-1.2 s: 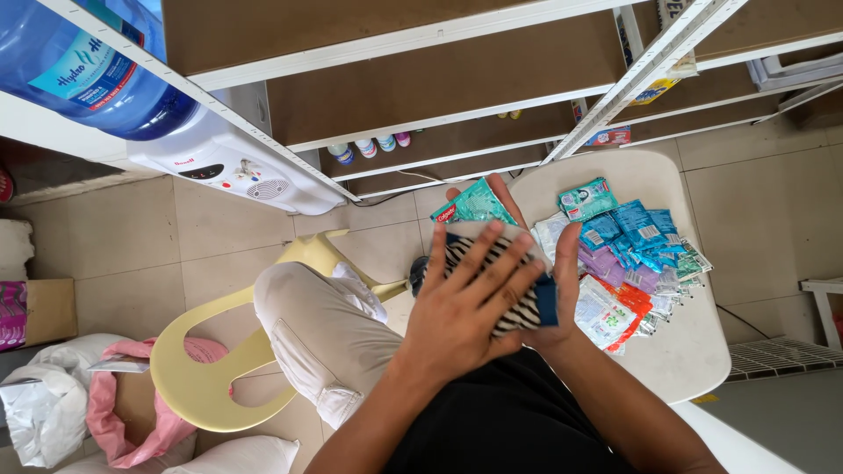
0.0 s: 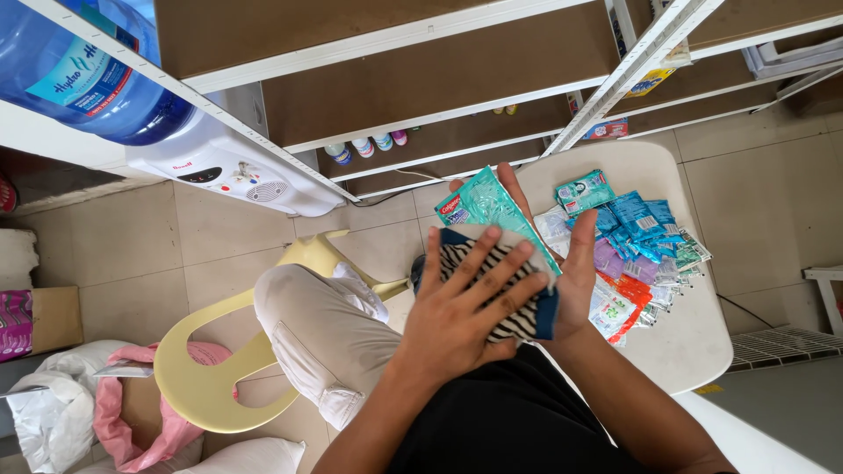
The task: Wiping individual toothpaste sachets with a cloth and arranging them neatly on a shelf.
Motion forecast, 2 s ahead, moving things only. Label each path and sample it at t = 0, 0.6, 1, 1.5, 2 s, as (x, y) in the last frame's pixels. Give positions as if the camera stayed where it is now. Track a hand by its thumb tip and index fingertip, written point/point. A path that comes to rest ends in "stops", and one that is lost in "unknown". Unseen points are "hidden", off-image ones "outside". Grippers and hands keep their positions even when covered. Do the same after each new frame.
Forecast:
striped cloth with blue trim: (490, 283) (478, 284) (450, 253) (450, 255) (461, 260)
teal Colgate toothpaste sachet: (495, 212) (499, 219) (509, 227) (508, 230) (516, 235)
left hand: (528, 335)/(542, 268) (522, 337)/(526, 278) (503, 323)/(506, 253) (505, 318)/(501, 247) (514, 308)/(511, 247)
right hand: (596, 214)/(497, 168) (571, 228)/(555, 206) (605, 198)/(493, 199) (591, 221)/(489, 216) (578, 225)/(494, 221)

